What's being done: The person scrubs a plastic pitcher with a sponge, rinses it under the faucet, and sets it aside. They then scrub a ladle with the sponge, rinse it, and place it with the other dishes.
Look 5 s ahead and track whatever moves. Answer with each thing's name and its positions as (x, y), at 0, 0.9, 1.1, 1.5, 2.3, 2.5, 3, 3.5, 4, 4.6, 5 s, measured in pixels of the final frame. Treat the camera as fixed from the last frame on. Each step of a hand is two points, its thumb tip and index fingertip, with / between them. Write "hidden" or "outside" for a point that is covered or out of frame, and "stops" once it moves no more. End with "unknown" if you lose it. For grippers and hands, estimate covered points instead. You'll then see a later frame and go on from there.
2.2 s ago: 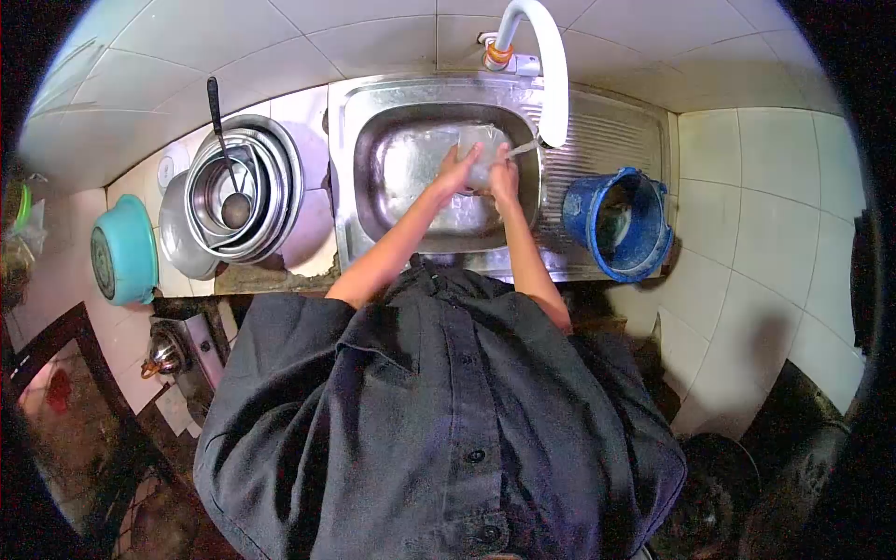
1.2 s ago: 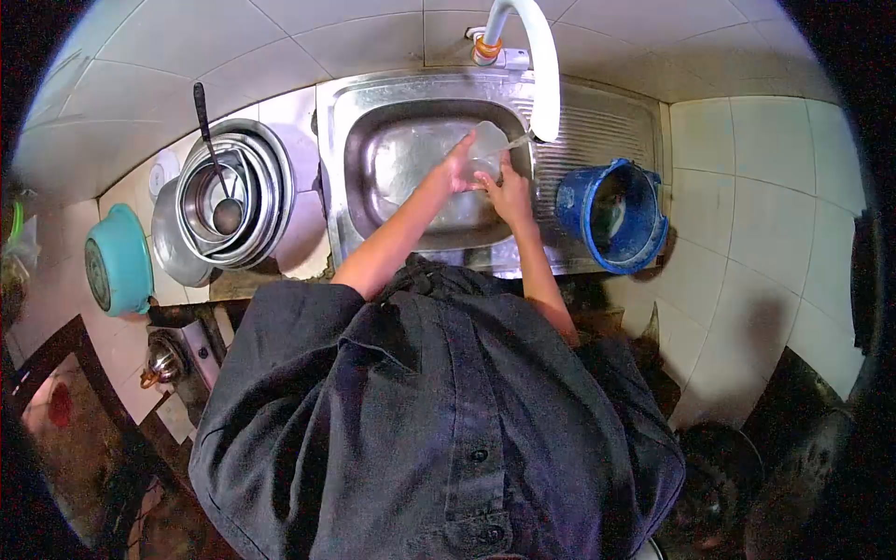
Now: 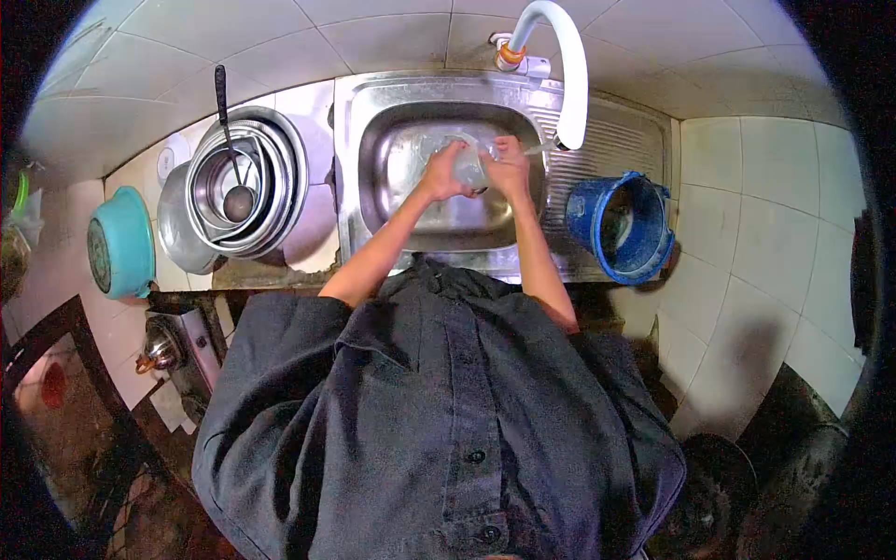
clear plastic pitcher: (472, 165) (459, 173) (460, 175) (472, 167) (484, 177) (481, 169) (478, 168) (486, 160) (506, 152) (509, 150) (501, 148)
left hand: (475, 194)/(467, 146) (462, 202)/(444, 157) (465, 203)/(447, 157) (476, 194)/(458, 147) (477, 171)/(452, 134) (470, 152)/(461, 159) (468, 145)/(451, 165) (491, 145)/(473, 138) (482, 127)/(495, 144) (474, 127)/(498, 137) (453, 119)/(478, 140)
right hand: (490, 151)/(501, 141) (483, 137)/(487, 145) (476, 145)/(487, 151) (485, 154)/(485, 155) (495, 157)/(479, 158) (474, 170)/(472, 157) (462, 194)/(461, 182) (493, 150)/(488, 154) (490, 148)/(490, 152) (486, 144)/(492, 149) (487, 143)/(498, 152)

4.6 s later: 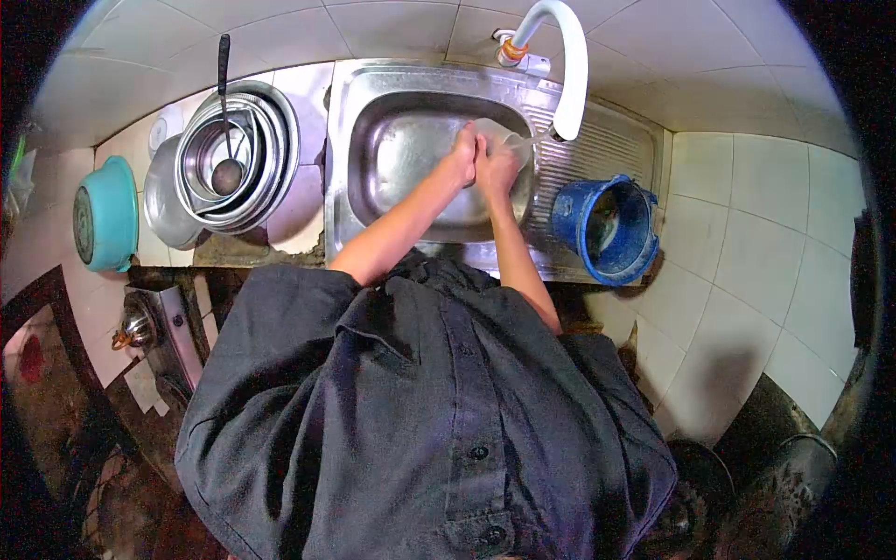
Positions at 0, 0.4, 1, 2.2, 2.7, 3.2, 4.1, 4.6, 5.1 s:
clear plastic pitcher: (501, 144) (494, 142) (485, 157) (490, 156) (492, 152) (454, 153) (472, 153) (486, 147) (496, 142)
left hand: (469, 119)/(491, 131) (449, 110)/(471, 132) (428, 89)/(473, 102) (492, 180)/(495, 136) (507, 154)/(496, 115) (449, 125)/(467, 149) (454, 146)/(470, 175) (432, 149)/(436, 167) (421, 149)/(428, 163)
right hand: (479, 136)/(485, 142) (480, 136)/(490, 145) (482, 144)/(495, 161) (506, 156)/(492, 153) (510, 161)/(492, 157) (468, 154)/(463, 150) (458, 178)/(486, 133) (468, 166)/(499, 130) (476, 164)/(508, 127)

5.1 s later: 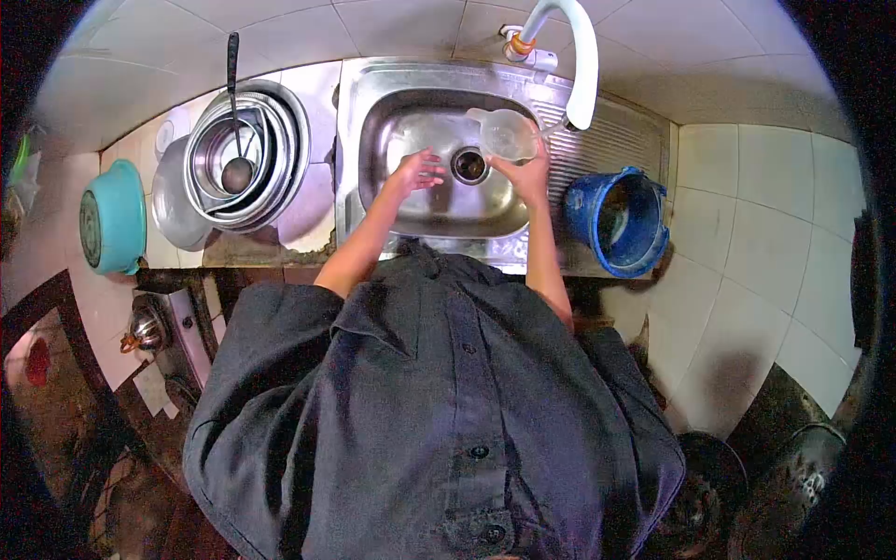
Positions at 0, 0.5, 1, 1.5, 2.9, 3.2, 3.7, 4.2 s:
clear plastic pitcher: (507, 136) (501, 141) (481, 163) (480, 174) (488, 148) (496, 146) (509, 145) (502, 153)
left hand: (431, 146)/(439, 159) (429, 150)/(436, 161) (433, 135)/(446, 138) (464, 147)/(461, 145) (473, 180)/(473, 158) (460, 183)/(456, 159) (455, 182)/(448, 153) (446, 149)/(442, 137)
right hand: (488, 158)/(518, 122) (485, 162)/(518, 124) (464, 177)/(481, 149) (507, 147)/(473, 156) (468, 163)/(508, 142) (471, 163)/(515, 141) (484, 164)/(527, 137) (484, 170)/(520, 140)

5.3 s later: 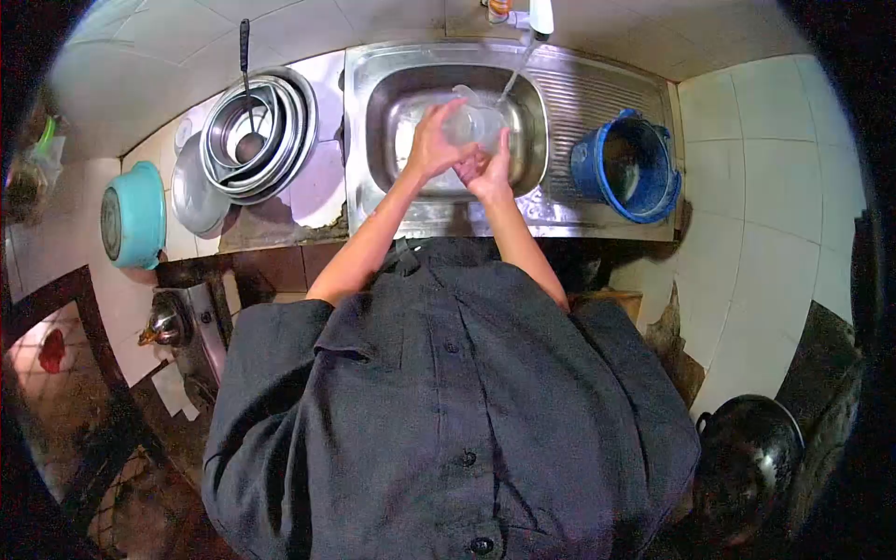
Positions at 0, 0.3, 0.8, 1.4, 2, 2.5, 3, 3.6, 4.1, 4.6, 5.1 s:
clear plastic pitcher: (473, 126) (465, 129) (442, 135) (418, 154) (326, 194) (165, 244) (178, 191) (180, 120) (200, 100) stops
left hand: (477, 147)/(464, 101) (468, 154)/(454, 107) (452, 164)/(426, 127) (390, 222)/(374, 187) (353, 220)/(310, 185) (185, 241)/(163, 242) (194, 197)/(177, 198) (196, 122)/(177, 121) (215, 107)/(196, 109) (205, 115)/(181, 119) (220, 96)/(208, 84)
right hand: (509, 127)/(470, 128) (501, 133)/(460, 137) (479, 135)/(445, 154) (437, 129)/(427, 138) (355, 219)/(359, 167) (351, 181)/(357, 178) (338, 191)/(343, 190) (342, 182)/(347, 184) (358, 170)/(359, 170) (368, 162)/(371, 164) (490, 102)/(490, 98)

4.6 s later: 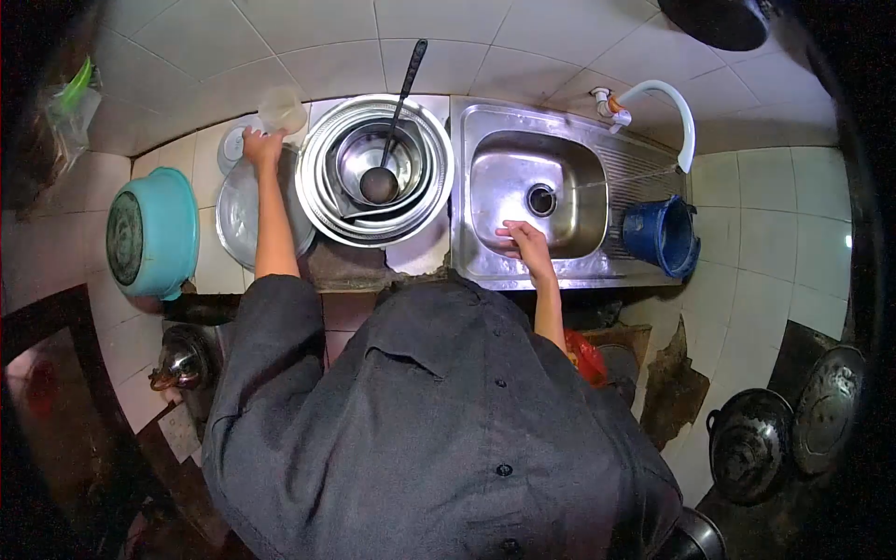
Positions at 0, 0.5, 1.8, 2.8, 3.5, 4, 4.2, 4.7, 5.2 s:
black-handled metal ladle: (395, 126) (395, 126) (494, 123) (541, 216) (533, 212) (537, 201) (541, 200) (572, 188) (575, 194)
left hand: (286, 128)/(250, 125) (403, 122)/(378, 98) (532, 119)/(517, 105) (538, 222)/(530, 228) (540, 214)/(542, 227) (536, 215)/(528, 222) (546, 213)/(534, 219) (570, 193)/(553, 194) (583, 199)/(581, 192)
right hand: (511, 225)/(505, 225) (594, 184)/(590, 178) (592, 208)/(567, 214) (579, 181)/(571, 185) (574, 184)/(561, 186) (585, 183)/(578, 185) (586, 184)/(578, 184) (620, 191)/(606, 189) (607, 187)/(603, 188)

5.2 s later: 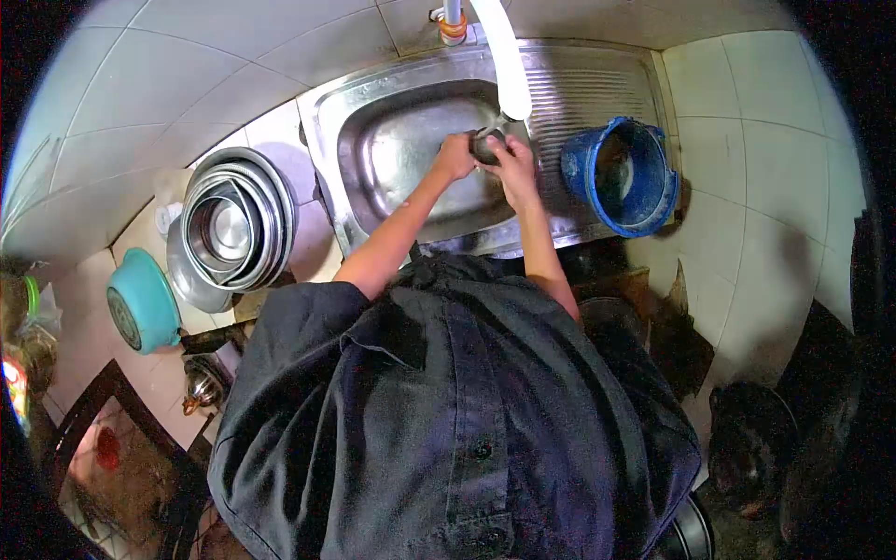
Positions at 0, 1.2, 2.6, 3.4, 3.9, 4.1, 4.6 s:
black-handled metal ladle: (476, 147) (429, 141) (461, 150) (469, 172) (471, 168) (465, 167) (462, 171)
left hand: (481, 154)/(479, 144) (383, 134)/(391, 135) (423, 137)/(416, 130) (469, 133)/(470, 130) (479, 133)/(477, 127) (471, 128)/(464, 126) (470, 126)/(469, 129)
right hand: (494, 137)/(492, 139) (449, 134)/(470, 144) (495, 164)/(494, 155) (448, 218)/(453, 202) (448, 222)/(454, 208) (446, 222)/(449, 210) (445, 230)/(451, 216)

